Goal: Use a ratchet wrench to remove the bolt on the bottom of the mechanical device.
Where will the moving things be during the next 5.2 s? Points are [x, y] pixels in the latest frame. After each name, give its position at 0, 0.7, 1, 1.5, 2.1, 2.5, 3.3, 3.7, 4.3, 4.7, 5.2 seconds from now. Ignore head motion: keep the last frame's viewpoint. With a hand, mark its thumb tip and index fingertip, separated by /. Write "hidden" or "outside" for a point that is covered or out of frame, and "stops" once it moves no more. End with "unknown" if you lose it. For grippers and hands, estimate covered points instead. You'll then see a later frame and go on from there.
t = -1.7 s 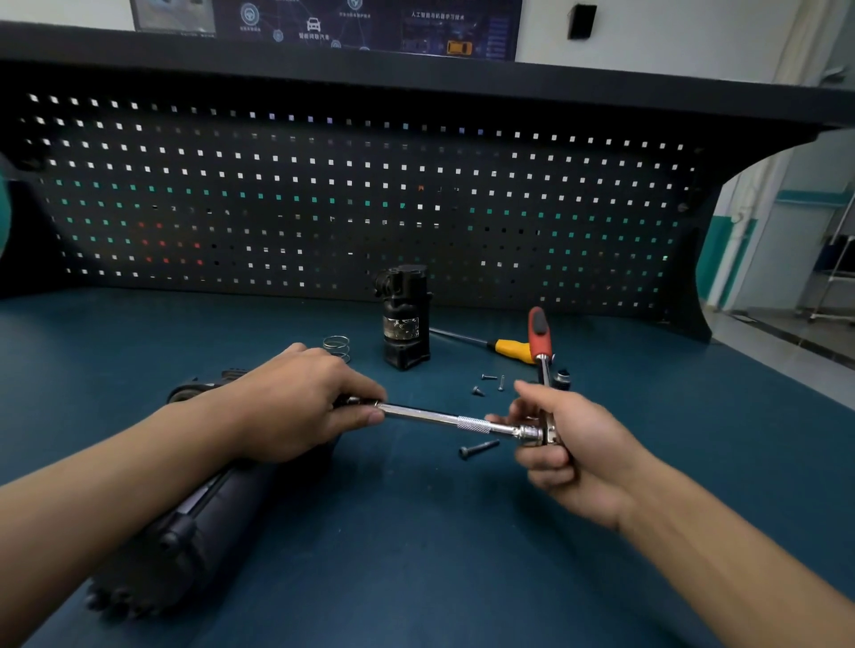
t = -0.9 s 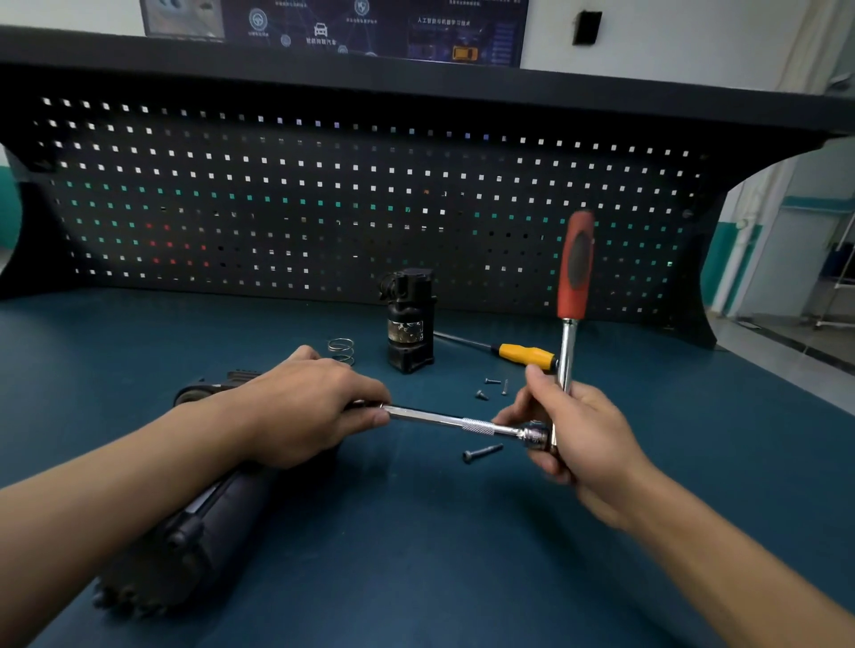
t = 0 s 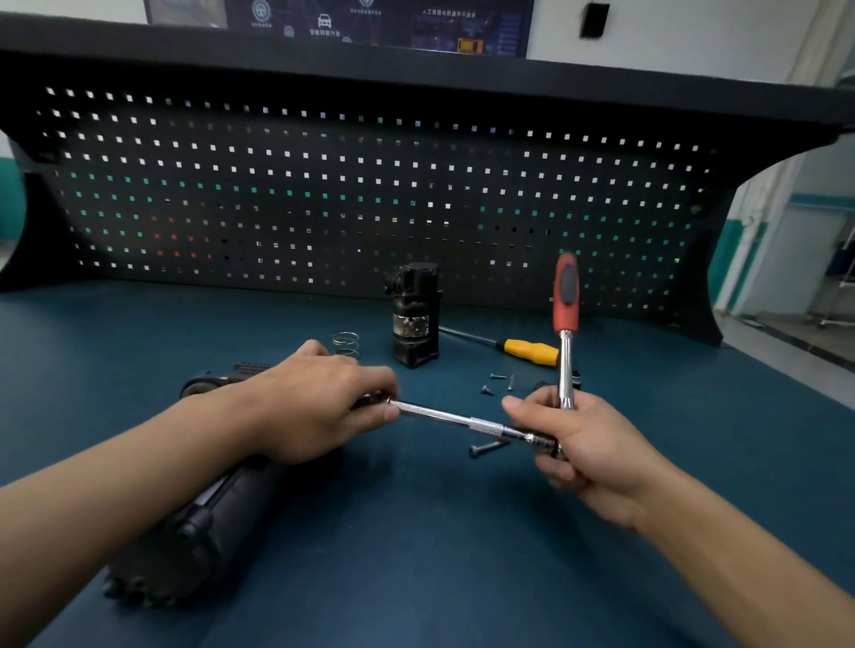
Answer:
ratchet wrench with red handle and extension bar: [565, 394] [582, 389] [568, 380] [550, 418] [578, 409] [572, 376] [576, 385] [574, 420] [559, 404] [574, 376] [574, 371]
right hand: [498, 401]/[533, 417] [507, 396]/[502, 416] [519, 369]/[512, 409] [512, 396]/[509, 421] [494, 421]/[500, 422] [515, 372]/[504, 409] [493, 410]/[498, 422] [496, 420]/[519, 430] [522, 374]/[502, 411] [492, 407]/[499, 422] [507, 376]/[502, 419]

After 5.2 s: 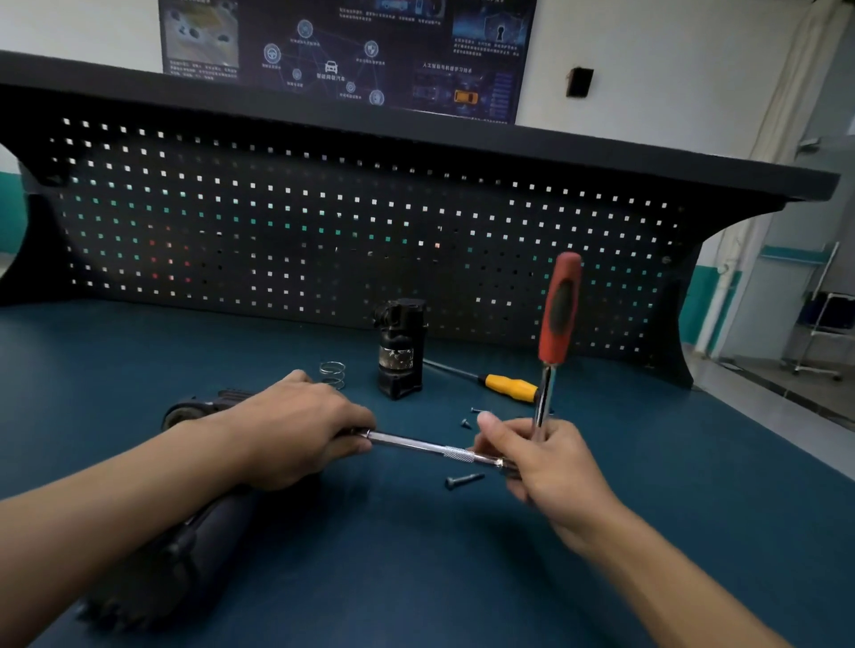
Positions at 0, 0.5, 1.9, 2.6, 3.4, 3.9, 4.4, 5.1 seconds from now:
ratchet wrench with red handle and extension bar: [542, 408] [525, 443] [533, 426] [538, 427] [525, 451] [540, 421] [564, 407] [647, 409]
large black cylindrical mechanical device: [207, 521] [209, 522] [205, 520] [209, 520] [210, 516] [220, 508] [228, 492] [225, 435]
short silver bolt: hidden hidden hidden hidden hidden [342, 427] [360, 400] hidden
left hand: [378, 434]/[368, 431] [377, 435]/[363, 433] [376, 430]/[365, 431] [381, 429]/[372, 430] [379, 432]/[373, 430] [326, 428]/[348, 413] [359, 399]/[369, 387] [432, 414]/[439, 415]
right hand: [481, 410]/[476, 452] [494, 418]/[475, 447] [487, 418]/[477, 449] [468, 444]/[468, 461] [481, 432]/[477, 457] [492, 441]/[492, 455] [516, 427]/[532, 443] [607, 397]/[613, 406]

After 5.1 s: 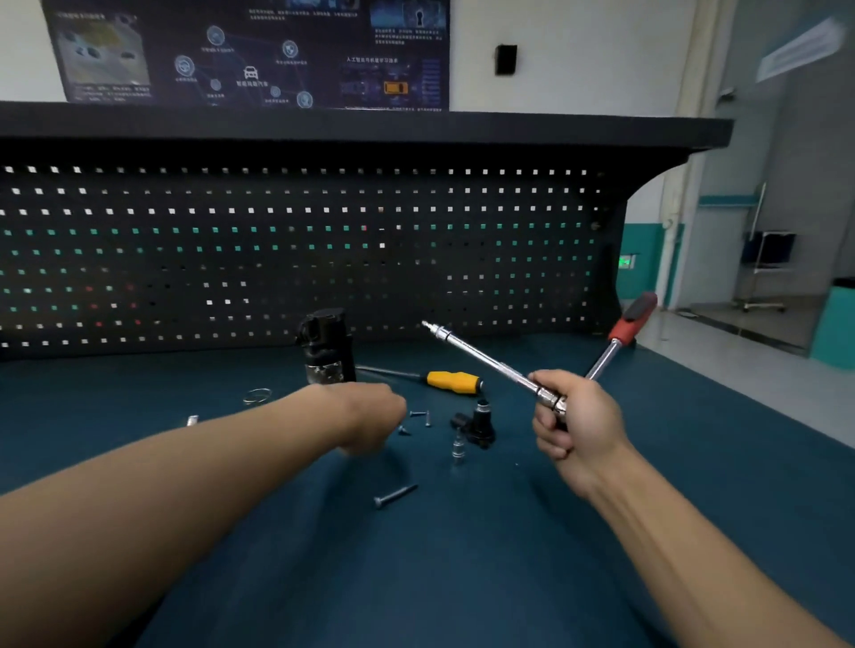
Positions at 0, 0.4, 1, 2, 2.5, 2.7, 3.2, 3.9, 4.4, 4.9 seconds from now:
ratchet wrench with red handle and extension bar: [568, 387] [570, 395] [472, 424] [454, 429] [464, 426] [459, 434] [449, 430] [461, 435] stops
large black cylindrical mechanical device: [105, 505] [102, 472] [117, 578] [141, 561] stops
left hand: [359, 430]/[363, 431] [388, 441]/[369, 425] [263, 468]/[239, 453] [292, 432]/[306, 456] [284, 452]/[296, 478] [293, 454]/[295, 477] [291, 458]/[276, 472] [301, 450]/[290, 469] [302, 451]/[288, 467] [304, 463]/[292, 473]
right hand: [530, 381]/[535, 390] [523, 396]/[525, 402] [428, 452]/[433, 461] [414, 464]/[418, 474] [421, 458]/[423, 468] [416, 464]/[419, 473] [412, 464]/[406, 461] [417, 461]/[417, 455] stops

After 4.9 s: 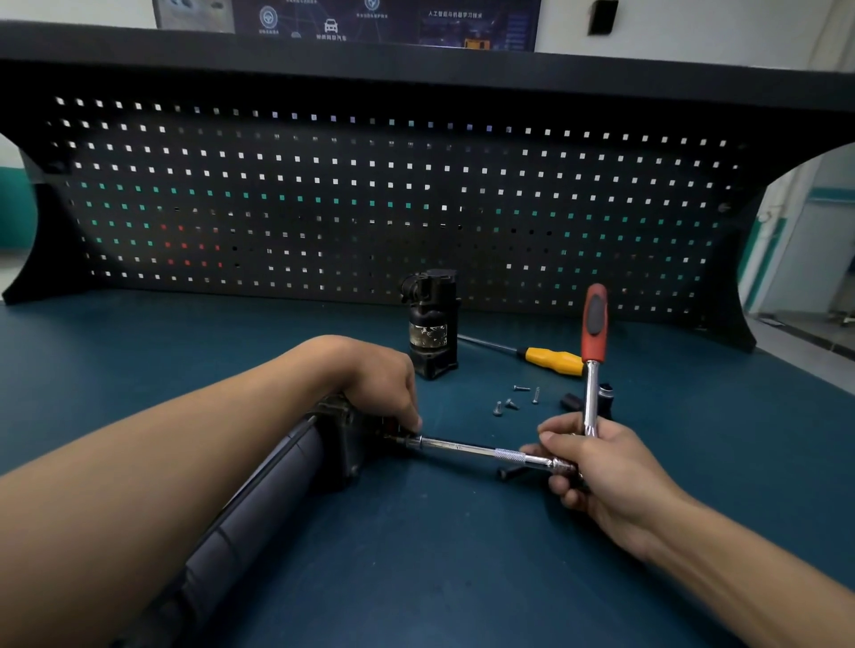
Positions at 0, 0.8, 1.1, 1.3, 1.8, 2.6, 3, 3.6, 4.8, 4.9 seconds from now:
ratchet wrench with red handle and extension bar: [590, 417] [579, 421] [581, 409] [583, 407] [579, 434] [576, 411] [579, 412] [579, 415] [576, 387] [568, 391]
long dark bolt: [513, 472] [513, 472] [513, 472] [513, 472] [513, 472] [549, 501] hidden hidden hidden hidden
left hand: [422, 422]/[410, 430] [411, 446]/[416, 433] [421, 436]/[425, 433] [423, 438]/[426, 434] [417, 437]/[415, 433] [411, 440]/[416, 437] [415, 439]/[417, 436] stops
right hand: [539, 439]/[540, 434] [528, 437]/[536, 437] [520, 430]/[529, 443] [520, 430]/[536, 446] [515, 430]/[523, 451] [515, 457]/[518, 450] [519, 447]/[506, 450] [520, 424]/[507, 442] [531, 385]/[515, 426] [537, 379]/[513, 431]

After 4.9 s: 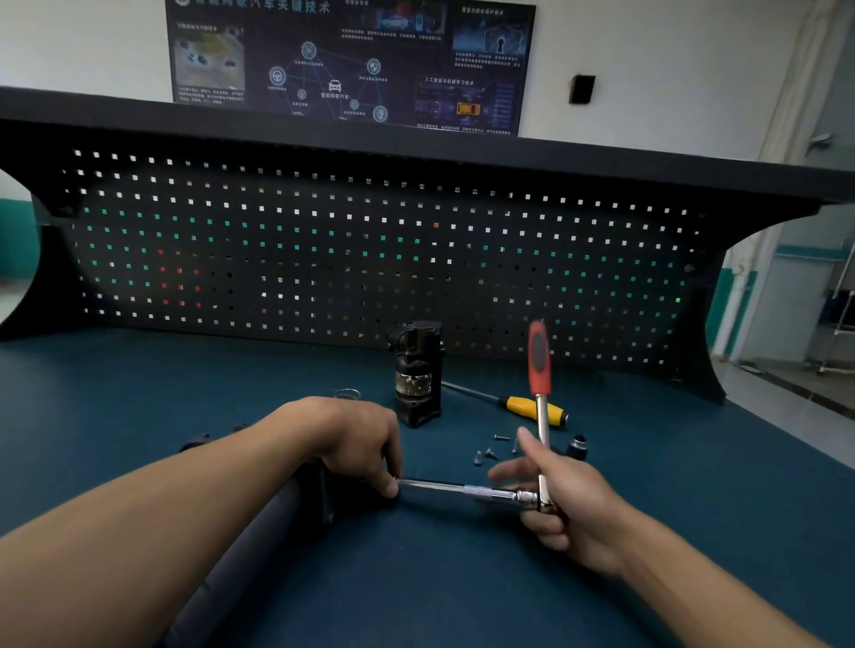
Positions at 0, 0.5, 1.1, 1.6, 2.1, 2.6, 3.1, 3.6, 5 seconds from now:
ratchet wrench with red handle and extension bar: [542, 444] [545, 455] [536, 482] [546, 447] [548, 455] [546, 482] [551, 478] [546, 472] [510, 506]
right hand: [513, 432]/[491, 482] [495, 474]/[503, 486] [500, 482]/[509, 496] [508, 443]/[495, 472] [494, 480]/[497, 490] [493, 493]/[496, 511] [506, 475]/[492, 494] [490, 519]/[487, 518] [504, 515]/[531, 545]

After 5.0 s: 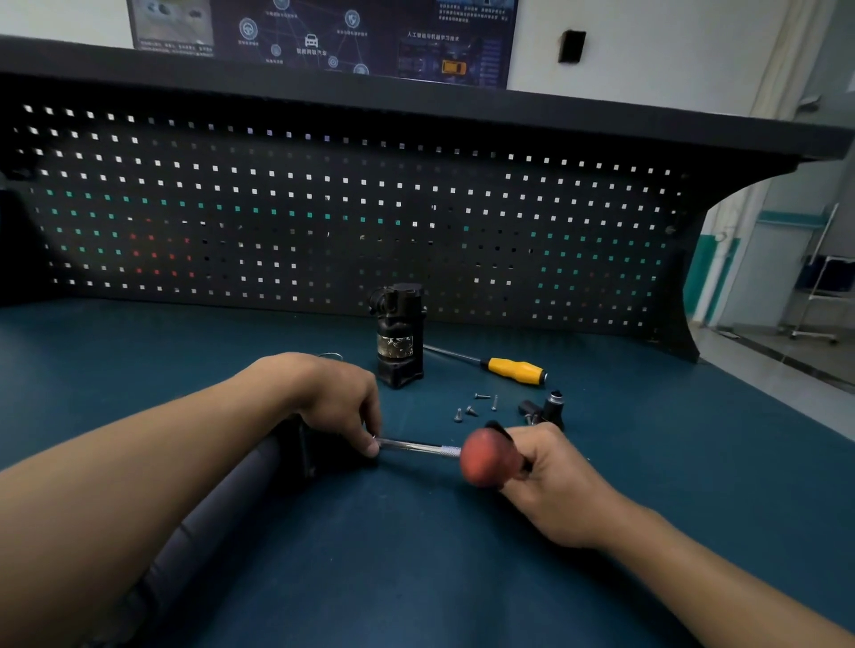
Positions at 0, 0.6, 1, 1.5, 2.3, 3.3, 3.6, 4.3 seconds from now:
ratchet wrench with red handle and extension bar: [485, 454] [525, 429] [522, 416] [486, 459] [527, 422] [526, 425] [506, 471] [521, 444]
right hand: [479, 463]/[504, 489] [479, 439]/[476, 450] [472, 453]/[461, 459] [481, 464]/[465, 462] [473, 453]/[468, 459] [473, 443]/[472, 456] [475, 468]/[455, 450] [478, 426]/[481, 453]

